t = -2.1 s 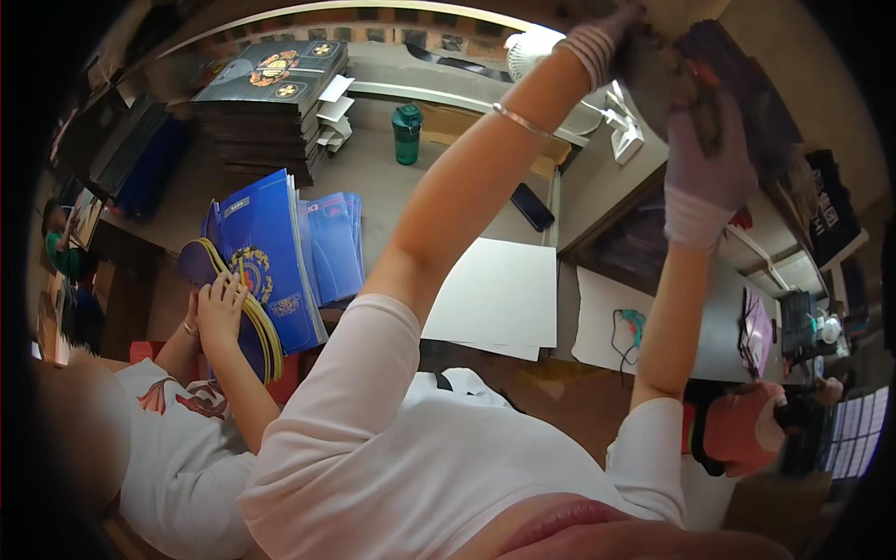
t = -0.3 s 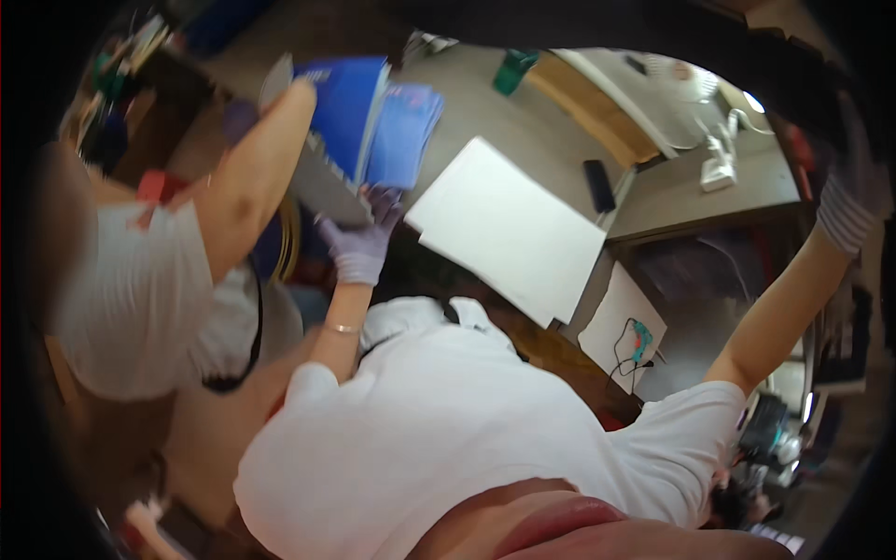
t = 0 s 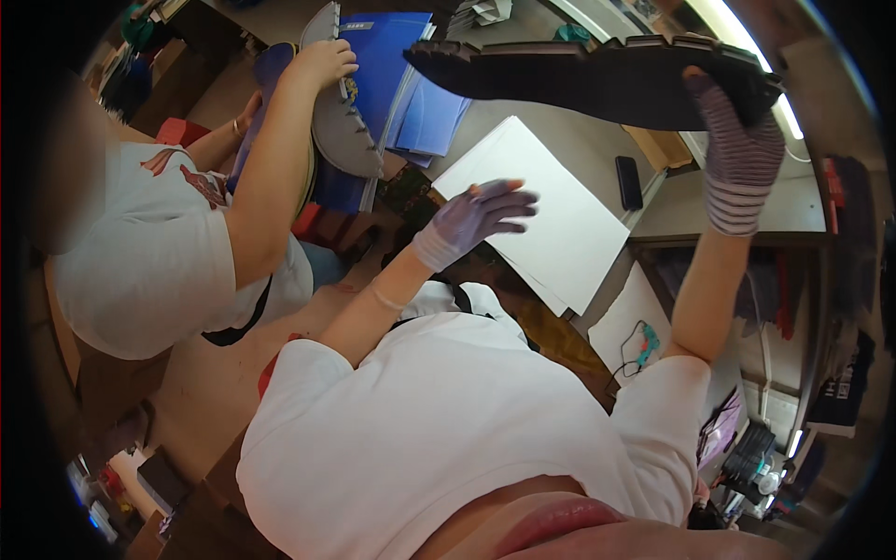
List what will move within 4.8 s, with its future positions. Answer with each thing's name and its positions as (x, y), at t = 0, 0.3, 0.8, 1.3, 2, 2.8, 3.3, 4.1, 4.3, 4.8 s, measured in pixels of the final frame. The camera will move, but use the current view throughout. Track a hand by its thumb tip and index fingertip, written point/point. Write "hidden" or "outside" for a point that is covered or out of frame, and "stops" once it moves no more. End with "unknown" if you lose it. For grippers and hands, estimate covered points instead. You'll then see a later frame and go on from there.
black sole-shaped cutout stack: (595, 81) (572, 119) (418, 94) (259, 112) hidden hidden hidden hidden hidden hidden
jeans-print paper sheet with white back: (539, 213) (539, 213) (539, 213) (545, 214) (556, 237) (524, 220) (538, 205) (525, 208) stops
left hand: (472, 181)/(522, 181) (483, 115)/(525, 95) (437, 99)/(450, 71) (475, 186)/(481, 168) (490, 214)/(495, 182) (466, 166)/(457, 164) (522, 180)/(526, 157) (514, 204)/(529, 184) stops
right hand: (694, 83)/(712, 62) (643, 133)/(655, 126) (520, 148)/(511, 127) (582, 241)/(596, 233) (611, 312)/(619, 310) (588, 292)/(596, 285) (568, 243)/(580, 234) (531, 216)/(551, 199) (531, 216)/(549, 199) unknown

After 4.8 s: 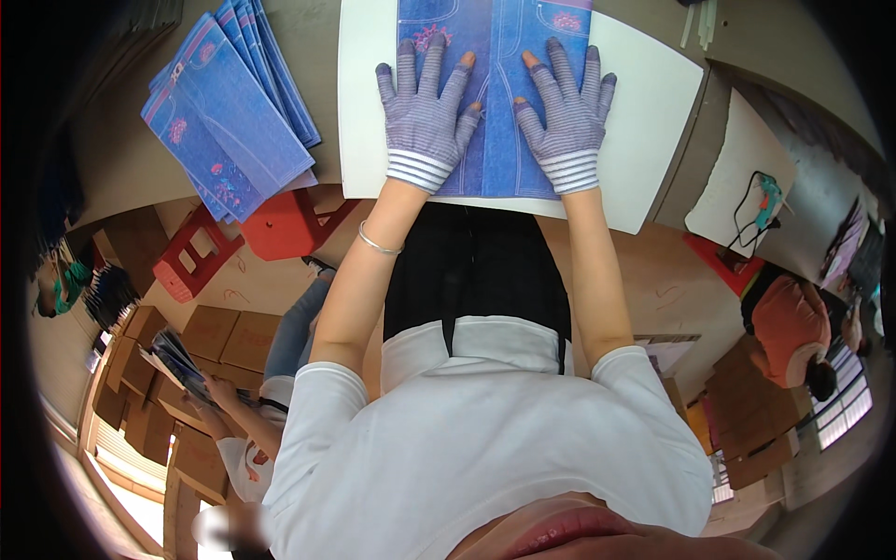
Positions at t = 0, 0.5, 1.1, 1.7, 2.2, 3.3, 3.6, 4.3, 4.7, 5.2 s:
jeans-print paper sheet with white back: (494, 92) (492, 94) (493, 83) (494, 81) (495, 84) (494, 84) (486, 83) (497, 80) (488, 71) (482, 65)
left hand: (477, 103)/(473, 52) (477, 103)/(477, 55) (470, 105)/(489, 63) (481, 82)/(483, 34) (462, 253)/(468, 209) (470, 106)/(503, 72) (465, 112)/(492, 73) (472, 109)/(503, 69) (469, 108)/(490, 69) (490, 123)/(493, 81)

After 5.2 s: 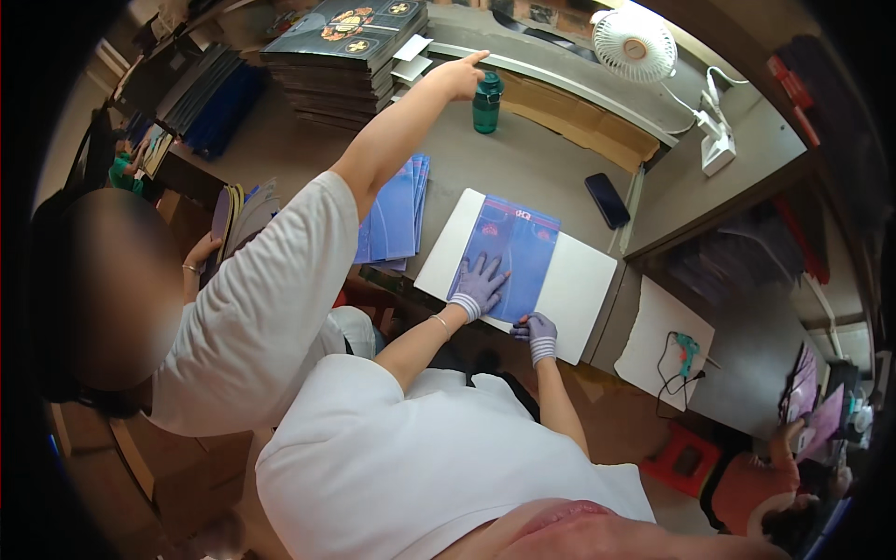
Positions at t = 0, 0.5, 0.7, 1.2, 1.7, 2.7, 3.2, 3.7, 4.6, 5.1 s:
jeans-print paper sheet with white back: (505, 258) (506, 257) (506, 257) (508, 264) (498, 269) (500, 280) (490, 271) (377, 210) stops
right hand: (530, 318)/(523, 318) (529, 332)/(523, 329) (531, 335)/(525, 334) (547, 142)/(550, 129) (530, 323)/(525, 325) (529, 317)/(520, 323) (531, 335)/(525, 331) (528, 316)/(524, 312) (607, 328)/(615, 324) (615, 327)/(620, 326)

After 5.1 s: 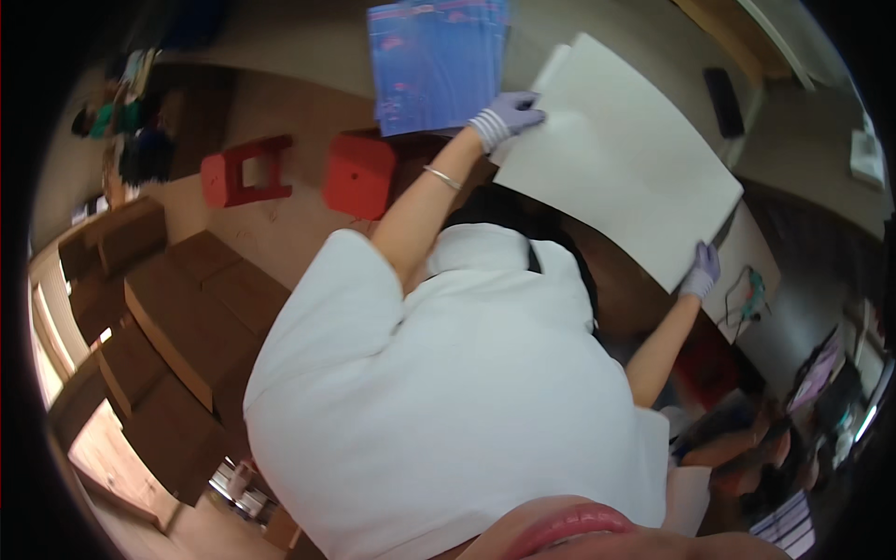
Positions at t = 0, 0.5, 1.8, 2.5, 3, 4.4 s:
jeans-print paper sheet with white back: (619, 161) (623, 161) (615, 161) (616, 160) (611, 161) (426, 68)
left hand: (539, 115)/(534, 102) (588, 157)/(582, 117) unknown
right hand: (701, 242)/(705, 239) (665, 204)/(680, 184) (633, 174)/(658, 153) (631, 174)/(656, 153) (646, 132)/(666, 109) (667, 234)/(698, 237)

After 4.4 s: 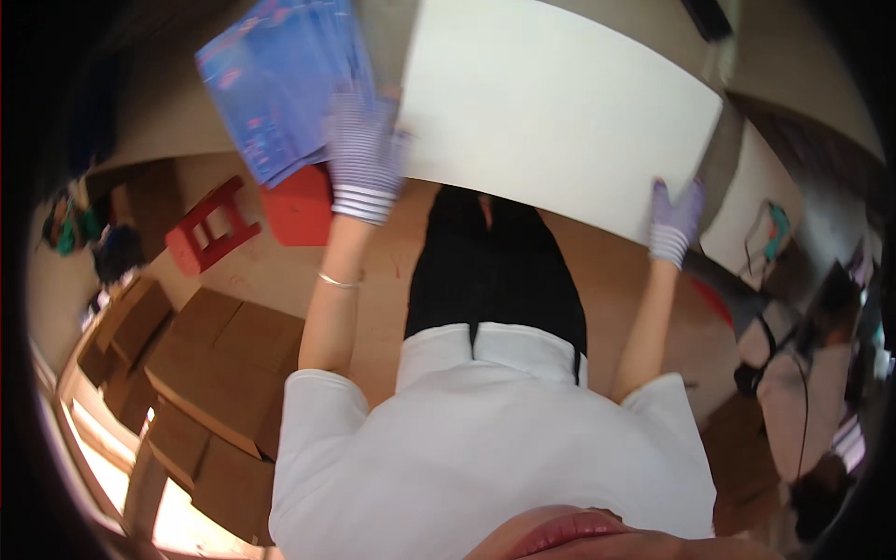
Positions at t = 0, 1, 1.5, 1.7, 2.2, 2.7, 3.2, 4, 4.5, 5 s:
jeans-print paper sheet with white back: (557, 109) (560, 119) (562, 117) (559, 114) (558, 110) (553, 111) (549, 110) (318, 96) (268, 90) (268, 90)
jeans-print paper sheet with white back: hidden hidden hidden hidden hidden hidden hidden (548, 99) (548, 115) (557, 136)
left hand: (387, 133)/(368, 95) (478, 117)/(473, 73) (548, 126)/(560, 88) (546, 127)/(557, 88) unknown
right hand: (656, 179)/(697, 175) (662, 177)/(671, 145) (581, 119)/(620, 88) (579, 118)/(613, 86) (573, 118)/(601, 84) (565, 107)/(595, 72) (523, 232)/(533, 189) (641, 210)/(644, 184) (665, 171)/(695, 168) (711, 206)/(715, 196)

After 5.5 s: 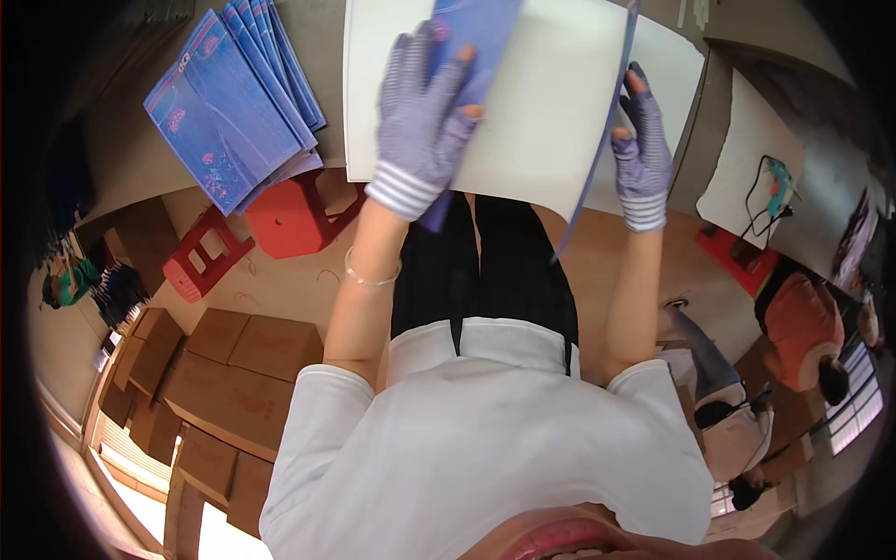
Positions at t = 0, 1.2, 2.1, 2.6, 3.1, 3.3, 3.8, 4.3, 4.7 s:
jeans-print paper sheet with white back: (525, 105) (520, 98) (516, 102) (514, 103) (515, 100) (515, 97) (498, 81) (496, 87) (488, 90)
left hand: (484, 104)/(467, 49) (521, 102)/(512, 53) (522, 111)/(515, 53) (523, 117)/(516, 58) (524, 114)/(530, 63) (520, 110)/(528, 64) (503, 110)/(511, 61) (495, 106)/(499, 52) (502, 23)/outside
right hand: (610, 123)/(633, 75) (545, 87)/(581, 49) unknown

